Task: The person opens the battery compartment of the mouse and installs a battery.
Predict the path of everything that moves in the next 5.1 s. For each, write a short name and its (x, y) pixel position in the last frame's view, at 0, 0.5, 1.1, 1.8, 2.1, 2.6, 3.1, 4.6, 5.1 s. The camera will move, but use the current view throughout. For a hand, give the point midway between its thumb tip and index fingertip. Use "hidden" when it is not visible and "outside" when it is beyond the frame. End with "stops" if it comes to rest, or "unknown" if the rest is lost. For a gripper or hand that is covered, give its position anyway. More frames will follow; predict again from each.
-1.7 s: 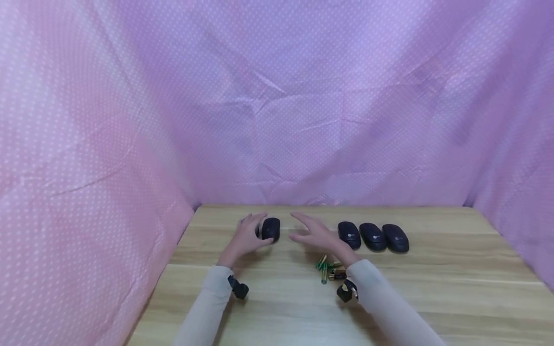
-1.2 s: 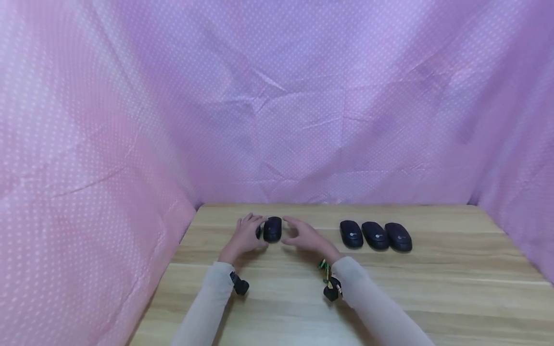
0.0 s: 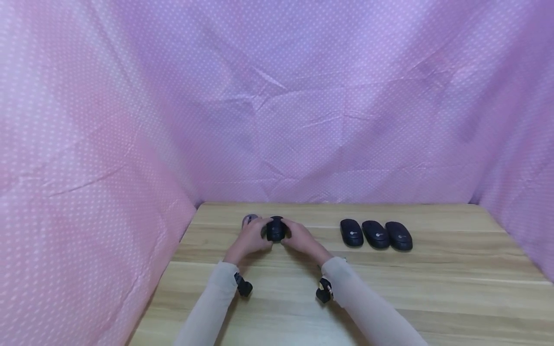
black wireless mouse: (275, 229) (276, 221) (295, 212) (315, 220) (317, 219) (317, 220) (314, 221) (300, 219) (302, 221)
black battery cover: hidden hidden (295, 201) (314, 208) (316, 208) (316, 207) (315, 208) (321, 232) (319, 233)
left hand: (270, 233) (271, 222) (294, 205) (312, 208) (313, 209) (313, 210) (313, 212) (297, 210) (299, 211)
right hand: (279, 232) (277, 223) (298, 201) (316, 208) (318, 208) (319, 209) (318, 210) (320, 232) (319, 234)

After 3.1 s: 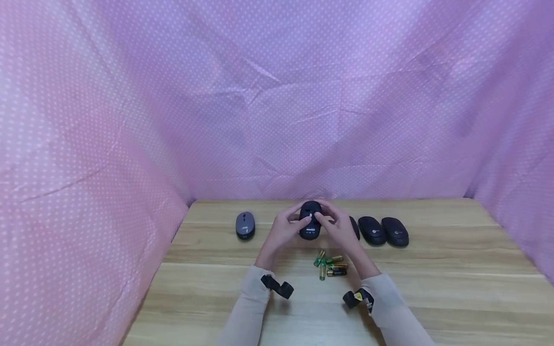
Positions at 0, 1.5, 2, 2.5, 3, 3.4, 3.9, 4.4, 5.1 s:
black wireless mouse: (310, 220) (295, 219) stops
black battery cover: (311, 207) (317, 230) stops
green and gold AA battery: (319, 258) (319, 258) (319, 258) (319, 258) (319, 258) (319, 258) (318, 259) (311, 253) (316, 234)
left hand: (309, 211) (292, 209) (294, 210) (294, 209) (293, 209) stops
right hand: (314, 208) (316, 231) (314, 232) (314, 234) (313, 230) (317, 252) (315, 259) (311, 256) (313, 240)

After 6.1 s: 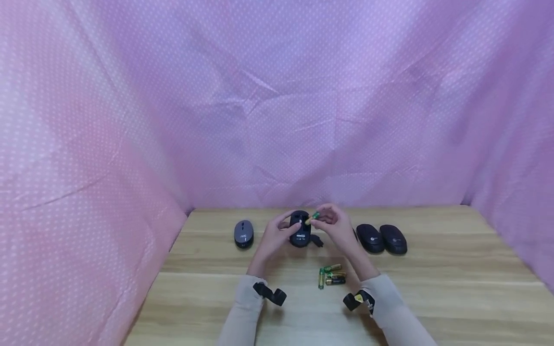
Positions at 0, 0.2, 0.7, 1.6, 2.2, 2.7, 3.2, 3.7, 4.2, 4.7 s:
black wireless mouse: (299, 229) (301, 229) (302, 229) (302, 229) (304, 232) (306, 231) (307, 227) (311, 229) (307, 229) (296, 222)
green and gold AA battery: (313, 218) (315, 217) (315, 216) (316, 216) (315, 221) (312, 227) (313, 222) (318, 226) (313, 226) (300, 218)
left hand: (297, 218) (298, 218) (300, 219) (300, 219) (304, 222) (304, 221) (304, 217) (310, 219) (304, 219) (291, 213)

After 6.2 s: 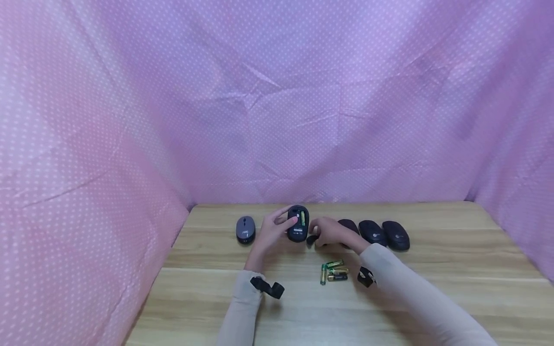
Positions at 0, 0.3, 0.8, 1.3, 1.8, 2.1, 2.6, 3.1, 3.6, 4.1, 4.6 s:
black wireless mouse: (298, 223) (297, 224) (298, 226) (303, 227) (306, 229) (308, 229) (308, 229) (307, 224) stops
black battery cover: (313, 238) (313, 238) (321, 210) (315, 203) (314, 205) (314, 207) (311, 209) stops
green and gold AA battery: (303, 218) (303, 219) (304, 220) (309, 222) (312, 225) (314, 225) (314, 225) hidden hidden hidden hidden
left hand: (293, 213) (293, 214) (294, 214) (300, 217) (304, 218) (304, 218) (304, 218) (302, 214) stops
right hand: (313, 241) (312, 244) (315, 212) (313, 205) (311, 206) (311, 208) (309, 209) (306, 208) (309, 210) stops

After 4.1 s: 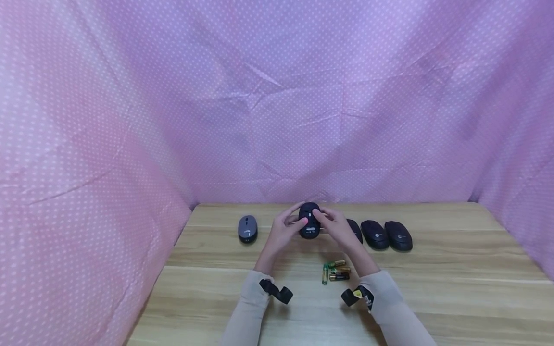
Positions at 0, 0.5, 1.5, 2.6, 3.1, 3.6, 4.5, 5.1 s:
black wireless mouse: (309, 220) (310, 221) (307, 223) (305, 220) (304, 221) (301, 215) (289, 220) (284, 225)
left hand: (304, 212) (304, 212) (301, 215) (296, 220) (297, 221) (297, 219) (286, 226) (281, 229)
right hand: (312, 211) (312, 212) (310, 217) (310, 222) (309, 222) (305, 218) (292, 225) (285, 229)

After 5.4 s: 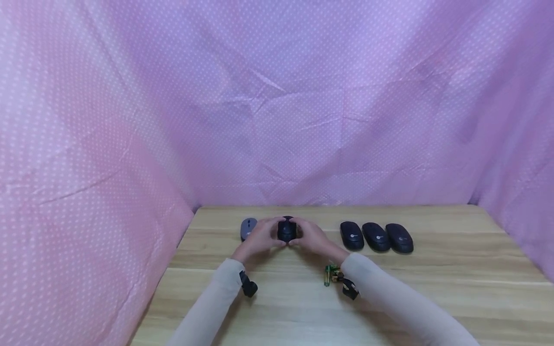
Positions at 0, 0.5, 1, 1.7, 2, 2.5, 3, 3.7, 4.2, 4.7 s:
gray wireless mouse: (248, 230) (248, 230) (248, 230) (248, 230) (248, 230) (248, 230) (250, 232) (250, 230) (260, 217) (290, 210)
left hand: (284, 233) (282, 234) (278, 235) (278, 235) (272, 232) (249, 229) (246, 237) (244, 234) (255, 220) (289, 213)
right hand: (287, 233) (285, 235) (282, 236) (281, 236) (276, 233) (259, 233) (254, 236) (254, 235) (264, 220) (290, 209)

